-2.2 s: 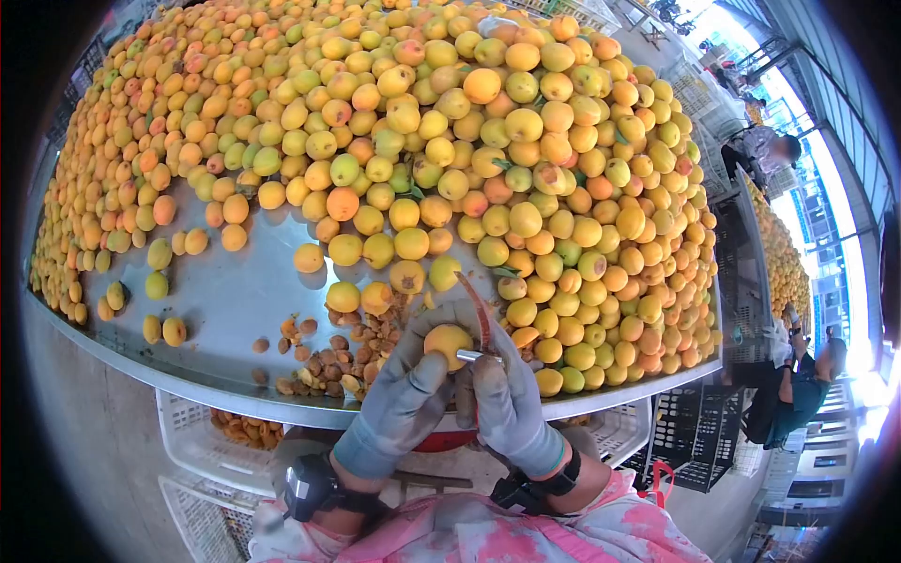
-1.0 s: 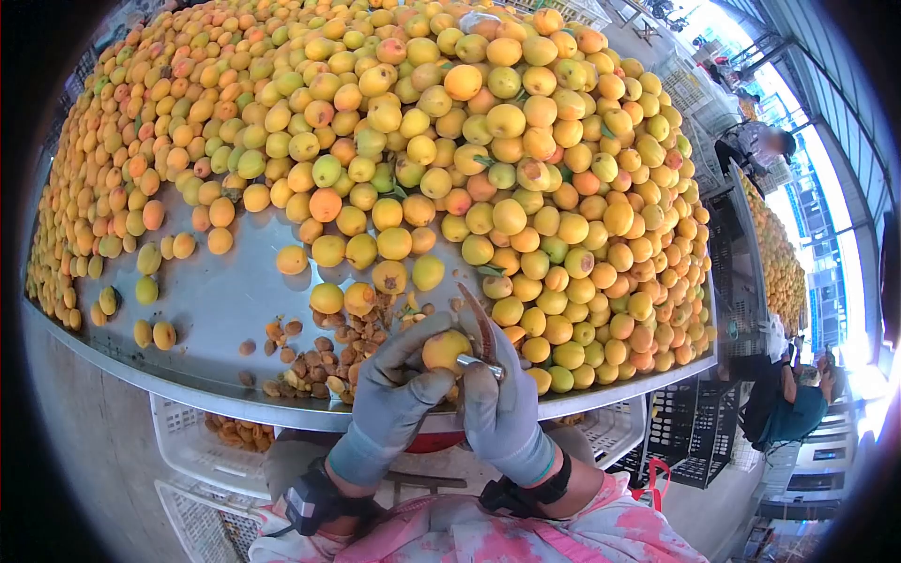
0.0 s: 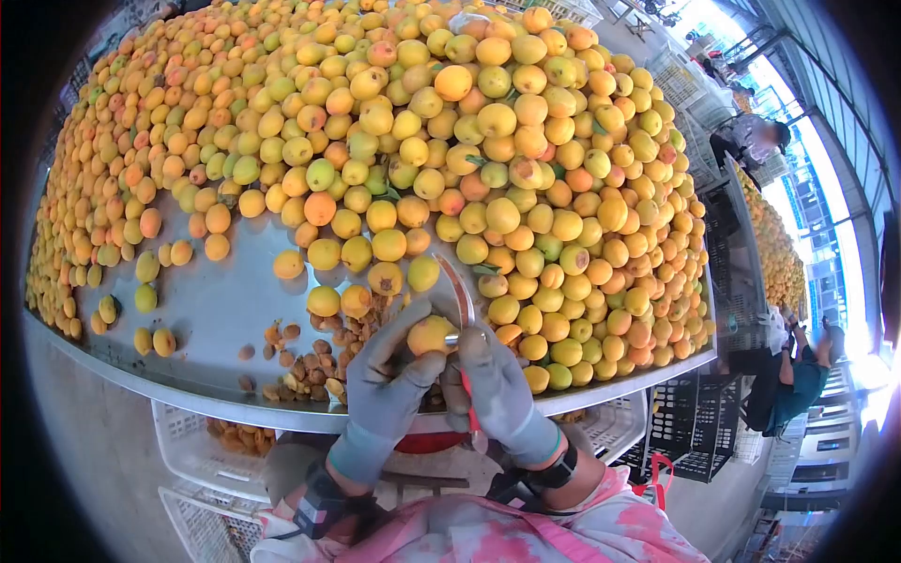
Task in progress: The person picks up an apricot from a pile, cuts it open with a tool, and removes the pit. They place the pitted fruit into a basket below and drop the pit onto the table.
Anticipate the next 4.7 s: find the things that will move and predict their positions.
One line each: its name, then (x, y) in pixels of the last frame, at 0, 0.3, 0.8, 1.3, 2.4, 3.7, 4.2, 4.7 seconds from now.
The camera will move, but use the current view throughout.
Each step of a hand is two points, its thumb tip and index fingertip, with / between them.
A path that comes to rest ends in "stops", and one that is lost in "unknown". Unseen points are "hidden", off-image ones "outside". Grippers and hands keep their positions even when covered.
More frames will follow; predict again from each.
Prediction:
curved knife with red handle: (466, 331) (480, 340) (485, 343) (475, 350) (463, 336) (461, 343) (449, 340) (447, 333)
yellow apricot: (432, 338) (438, 325) (431, 314) (433, 326) (451, 334) (438, 328) (422, 323) (424, 320)
left hand: (440, 360)/(421, 304) (446, 348)/(426, 294) (418, 325)/(416, 277) (420, 335)/(427, 290) (451, 350)/(459, 323) (432, 345)/(442, 316) (420, 339)/(416, 300) (420, 334)/(418, 304)
right hand: (472, 342)/(449, 330) (508, 323)/(497, 409) (481, 364)/(479, 318) (471, 376)/(473, 329) (456, 375)/(460, 333) (454, 366)/(474, 302) (444, 367)/(452, 309) (444, 364)/(452, 307)

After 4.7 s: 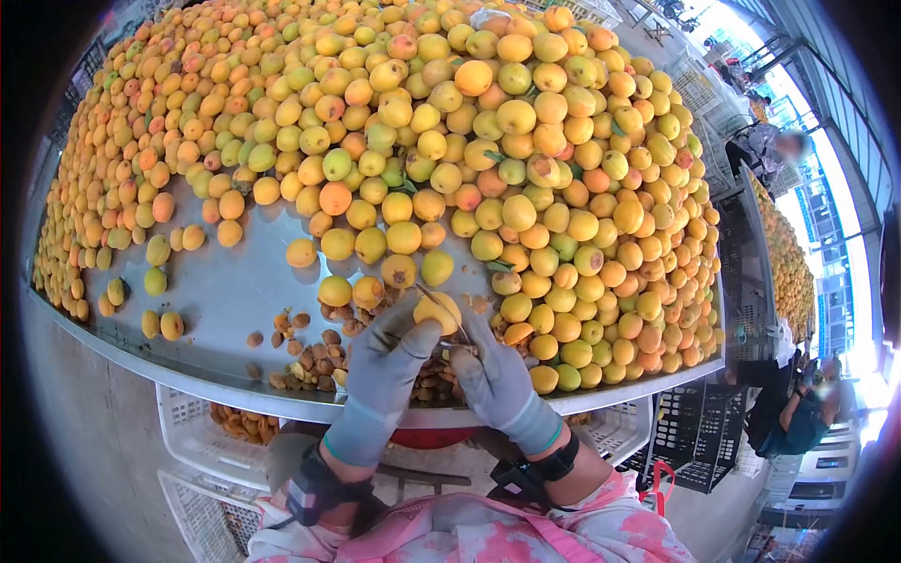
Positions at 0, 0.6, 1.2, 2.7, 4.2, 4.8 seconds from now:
curved knife with red handle: (459, 328) (463, 337) (445, 343) (441, 355) (645, 408) (608, 335)
yellow apricot: (436, 314) (440, 320) (433, 338) (435, 354) (462, 365) (466, 361)
left hand: (432, 327)/(432, 297) (440, 334)/(438, 295) (460, 356)/(445, 328) (457, 368)/(450, 365) (482, 385)/(485, 326) (492, 373)/(492, 348)
right hand: (454, 358)/(465, 302) (454, 362)/(468, 302) (444, 374)/(462, 307) (455, 386)/(447, 321) (633, 426)/(635, 400) (561, 312)/(549, 318)

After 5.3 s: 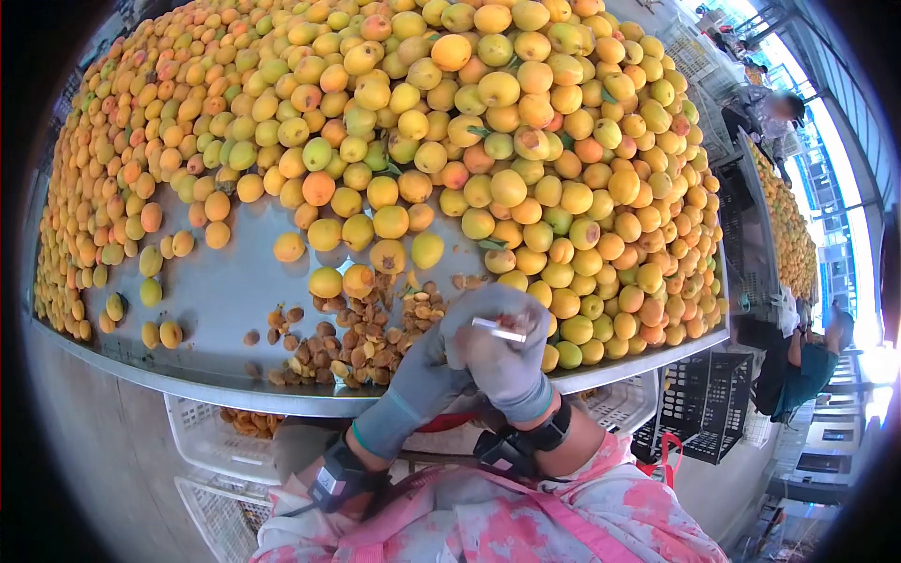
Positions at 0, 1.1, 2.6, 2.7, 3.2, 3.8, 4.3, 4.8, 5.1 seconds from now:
curved knife with red handle: (504, 325) (487, 336) (495, 269) (515, 263) (541, 263) (514, 272) (505, 337) (471, 493) (461, 513)
yellow apricot: hidden hidden (263, 418) (235, 435) hidden hidden hidden hidden hidden
blemished orange apricot: (358, 281) (358, 281) (358, 281) (358, 281) (358, 281) (366, 280) (422, 372) (392, 476) (389, 470)
left hand: (483, 369)/(480, 325) (469, 381)/(481, 339) (271, 420)/(255, 385) (245, 437)/(227, 410) (312, 350)/(280, 306) (375, 298)/(359, 261) (417, 397)/(413, 331) (390, 504)/(387, 451) (384, 496)/(382, 448)
right hand: (453, 332)/(457, 309) (470, 355)/(441, 329) (474, 283)/(481, 264) (491, 277)/(493, 259) (525, 274)/(514, 259) (504, 283)/(492, 264) (511, 353)/(488, 352) (478, 509)/(467, 501) (464, 528)/(456, 518)

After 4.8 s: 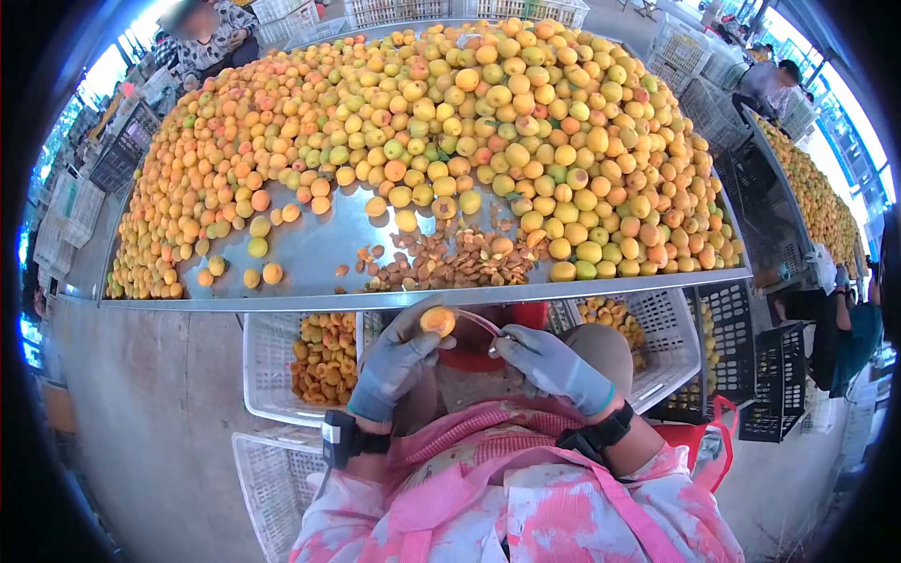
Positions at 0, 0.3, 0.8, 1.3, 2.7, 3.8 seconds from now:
curved knife with red handle: (497, 332) (488, 346) (493, 348) (489, 342) (483, 342) (483, 349)
blemished orange apricot: (438, 322) (436, 324) (442, 324) (444, 316) (451, 307) (450, 311)
left hand: (432, 333)/(436, 300) (429, 337)/(433, 301) (422, 329)/(437, 302) (428, 320)/(439, 297) (447, 318)/(453, 293) (438, 323)/(445, 294)
right hand: (502, 342)/(496, 351) (489, 357)/(486, 364) (488, 359)/(492, 366) (485, 349)/(481, 358) (489, 341)/(478, 365) (493, 340)/(474, 369)

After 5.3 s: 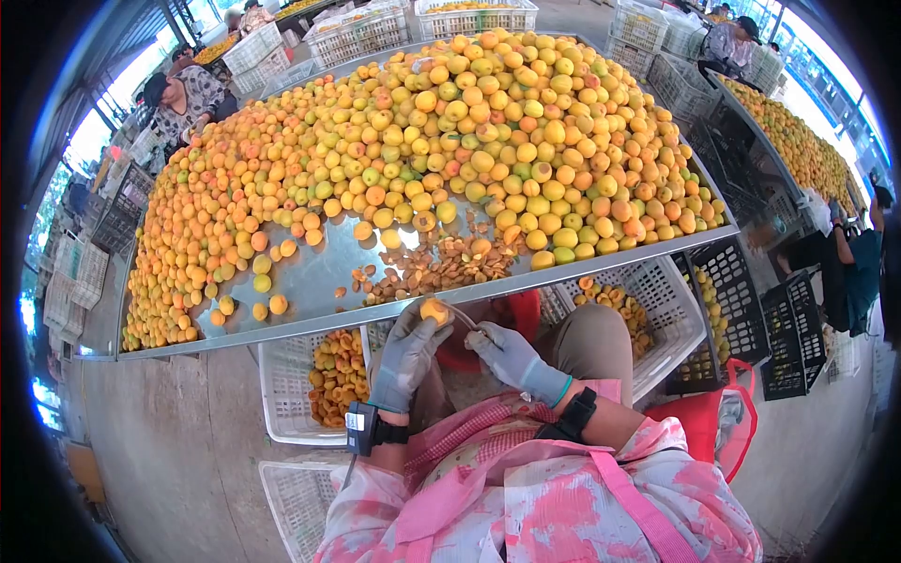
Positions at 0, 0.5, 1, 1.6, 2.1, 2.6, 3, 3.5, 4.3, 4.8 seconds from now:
curved knife with red handle: (473, 327) (476, 329) (476, 332) (481, 331) (483, 328) (485, 326) (488, 325) (491, 324) (489, 328) (490, 332)
blemished orange apricot: (435, 312) (439, 313) (438, 312) (442, 316) (446, 316) (447, 315) (455, 316) (452, 313) (456, 316) (458, 318)
left hand: (429, 319)/(429, 298) (435, 320)/(433, 298) (441, 321)/(436, 299) (446, 317)/(438, 306) (442, 312)/(441, 306) (436, 310)/(444, 303) (444, 310)/(449, 302) (440, 312)/(451, 303) (449, 317)/(453, 305) (453, 318)/(454, 307)
right hand: (470, 338)/(469, 345) (473, 338)/(472, 344) (474, 342)/(475, 347) (476, 343)/(489, 339) (477, 338)/(488, 332) (480, 336)/(491, 329) (481, 334)/(487, 332) (489, 332)/(484, 341) (487, 338)/(486, 342) (486, 341)/(495, 339)

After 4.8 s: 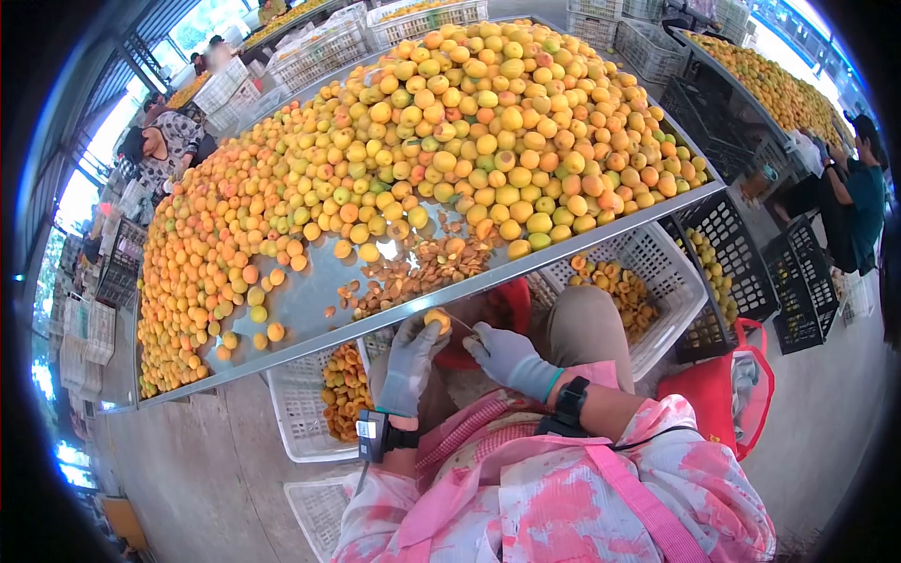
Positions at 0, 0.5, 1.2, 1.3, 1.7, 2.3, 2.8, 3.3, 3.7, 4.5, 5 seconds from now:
curved knife with red handle: (472, 331) (473, 333) (471, 332) (475, 330) (470, 336) (473, 331) (470, 336) (483, 331) (491, 328) (477, 326) (483, 317)
blemished orange apricot: (438, 322) (437, 322) (434, 326) (430, 326) (431, 327) (435, 328) (436, 329) (434, 335) (425, 331) (410, 329) (412, 331)
left hand: (432, 323)/(433, 311) (439, 325)/(431, 314) (423, 328)/(425, 318) (420, 327)/(423, 318) (419, 328)/(423, 317) (437, 335)/(430, 316) (445, 338)/(432, 318) (441, 345)/(428, 321) (430, 340)/(421, 316) (402, 339)/(408, 318) (408, 342)/(408, 319)
right hand: (468, 340)/(479, 337) (468, 342)/(483, 336) (467, 342)/(466, 348) (471, 337)/(468, 345) (467, 346)/(466, 350) (468, 340)/(472, 339) (469, 343)/(480, 331) (478, 340)/(486, 335) (484, 336)/(498, 336) (476, 324)/(474, 340) (474, 323)/(475, 331)

